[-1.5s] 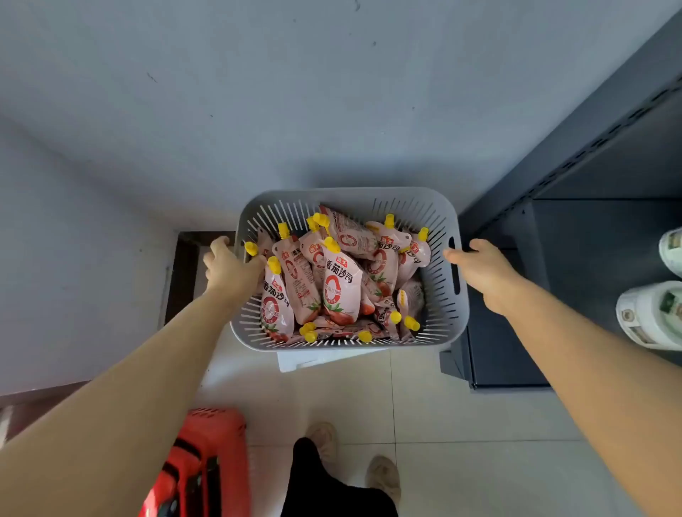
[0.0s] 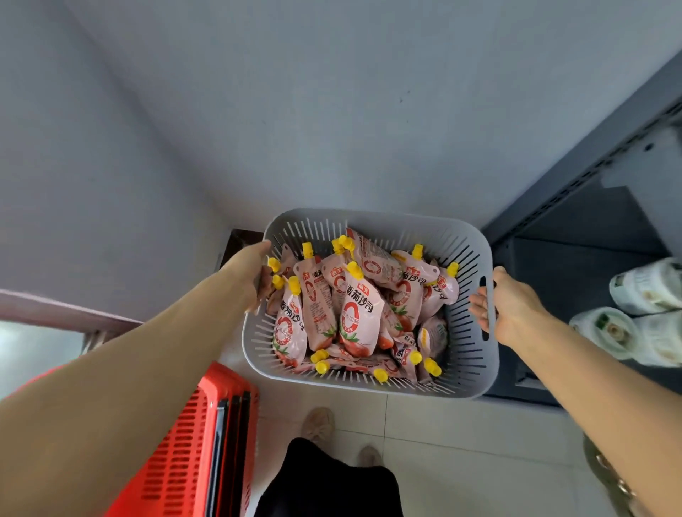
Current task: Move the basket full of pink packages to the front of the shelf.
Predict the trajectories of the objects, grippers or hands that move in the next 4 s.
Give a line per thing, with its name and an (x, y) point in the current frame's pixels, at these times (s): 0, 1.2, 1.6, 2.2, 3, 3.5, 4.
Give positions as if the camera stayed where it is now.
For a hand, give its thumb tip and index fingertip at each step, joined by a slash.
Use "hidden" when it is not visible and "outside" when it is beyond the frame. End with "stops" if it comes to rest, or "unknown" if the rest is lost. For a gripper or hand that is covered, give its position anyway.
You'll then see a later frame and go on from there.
gray plastic basket: (369, 303) outside hidden hidden hidden hidden hidden
left hand: (274, 245)/(277, 266) outside unknown

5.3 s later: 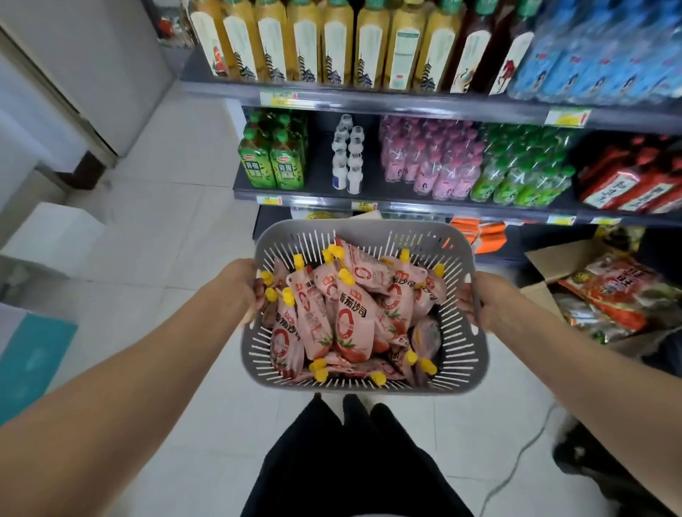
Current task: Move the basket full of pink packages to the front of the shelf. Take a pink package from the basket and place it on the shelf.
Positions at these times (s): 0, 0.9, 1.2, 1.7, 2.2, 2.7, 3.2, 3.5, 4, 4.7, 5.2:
gray plastic basket: (364, 306) (349, 197) (355, 186) stops
pink ketchup pouch with yellow cap: (355, 321) (355, 321) (355, 321) (355, 321) (355, 321) (345, 215) (347, 206) (342, 168) (350, 51) outside outside
pink ketchup pouch with yellow cap: (364, 268) (364, 268) (364, 268) (364, 268) (364, 268) (355, 190) (362, 186) (378, 161) (410, 29) outside outside
left hand: (267, 267)/(263, 274) (295, 178)/(291, 178) (294, 168)/(295, 165) (300, 171)/(298, 180) (334, 195)/(340, 182) (331, 199)/(339, 194) (339, 194)/(341, 193) (338, 158)/(337, 154) (345, 15)/(345, 14) outside outside
right hand: (469, 284)/(467, 284) (415, 194)/(409, 189) (423, 182)/(419, 179) (408, 173)/(404, 179) (372, 195)/(370, 192) (358, 204)/(357, 183) (373, 181)/(372, 188) (390, 164)/(386, 165) (426, 31)/(431, 30) outside outside

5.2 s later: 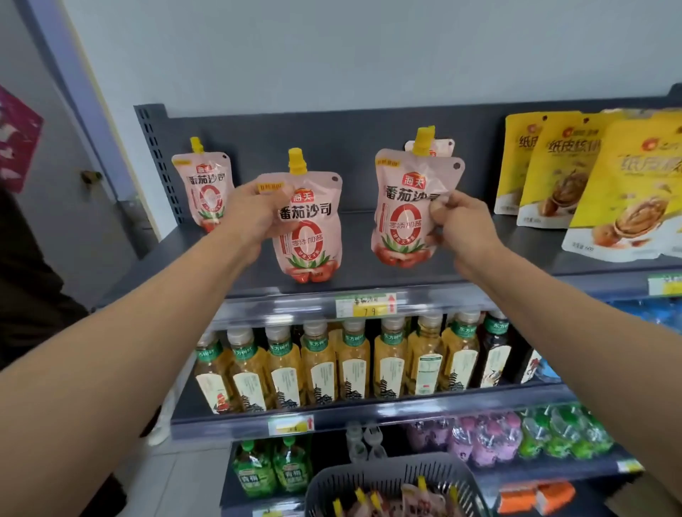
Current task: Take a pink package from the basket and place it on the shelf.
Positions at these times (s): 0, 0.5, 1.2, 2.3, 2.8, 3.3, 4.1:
pink ketchup pouch with yellow cap: (305, 226) (293, 227) (263, 227) (198, 209) (202, 208) (200, 208) hidden
pink ketchup pouch with yellow cap: (410, 206) (381, 219) (362, 216) (265, 187) stops
left hand: (292, 189)/(295, 184) (290, 216)/(290, 208) (268, 245)/(267, 227) (197, 224)/(199, 208) (199, 223)/(204, 208) (187, 221)/(178, 205) (351, 477)/(347, 469)
right hand: (430, 202)/(423, 203) (392, 217)/(398, 219) (360, 231)/(364, 221) (267, 197)/(272, 189) (279, 198)/(279, 184) (279, 193)/(287, 178) (385, 470)/(380, 464)

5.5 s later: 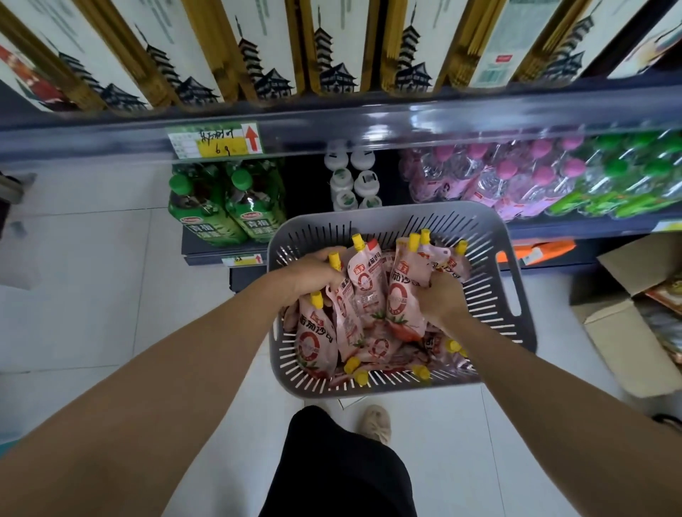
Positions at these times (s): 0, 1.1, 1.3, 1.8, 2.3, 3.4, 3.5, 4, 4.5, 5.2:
pink ketchup pouch with yellow cap: (346, 309) (375, 240) (429, 101) hidden hidden hidden hidden hidden hidden hidden
pink ketchup pouch with yellow cap: (408, 292) (510, 213) outside hidden hidden hidden hidden hidden hidden hidden
left hand: (336, 289)/(354, 258) (365, 192)/(352, 183) outside unknown
right hand: (417, 285)/(417, 291) (523, 205)/(517, 182) outside unknown

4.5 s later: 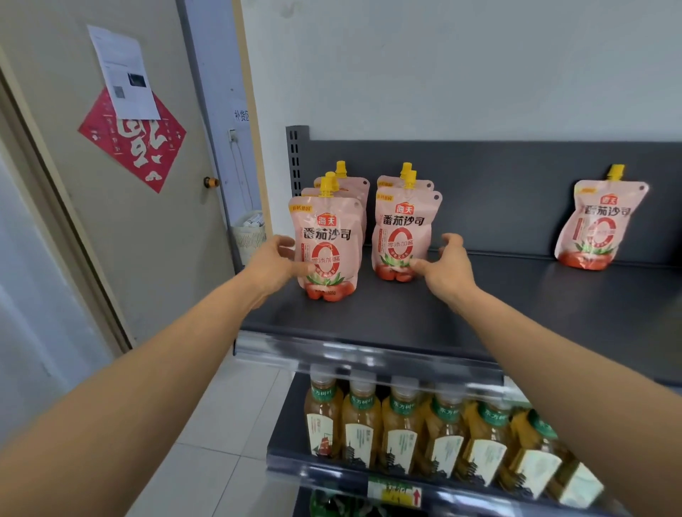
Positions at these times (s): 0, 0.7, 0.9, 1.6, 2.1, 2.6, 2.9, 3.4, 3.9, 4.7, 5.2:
pink ketchup pouch with yellow cap: outside outside outside outside outside outside outside outside (613, 513) (318, 259) (315, 267)
pink ketchup pouch with yellow cap: outside outside outside outside outside outside outside outside outside (488, 256) (428, 262)
left hand: (316, 272)/(297, 246) outside/(455, 508) outside outside outside outside outside outside (560, 414)/(566, 403) (307, 216)/(305, 209) (307, 238)/(305, 229)
right hand: (409, 261)/(441, 236) outside outside outside outside outside outside outside outside (483, 233)/(494, 215) (430, 244)/(433, 230)

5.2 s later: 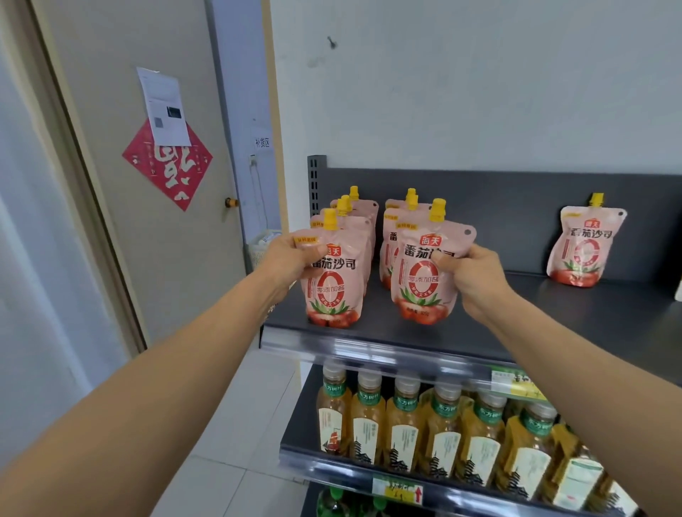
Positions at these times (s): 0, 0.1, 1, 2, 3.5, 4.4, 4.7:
pink ketchup pouch with yellow cap: (331, 275) (332, 276) (333, 276) (344, 319) hidden hidden hidden
pink ketchup pouch with yellow cap: (427, 272) (421, 272) (406, 267) (417, 318) hidden hidden hidden
left hand: (326, 250)/(325, 243) (326, 250)/(326, 242) (323, 278)/(311, 252) outside outside outside outside
right hand: (429, 258)/(431, 246) (424, 258)/(425, 247) (402, 290)/(418, 270) outside outside outside outside

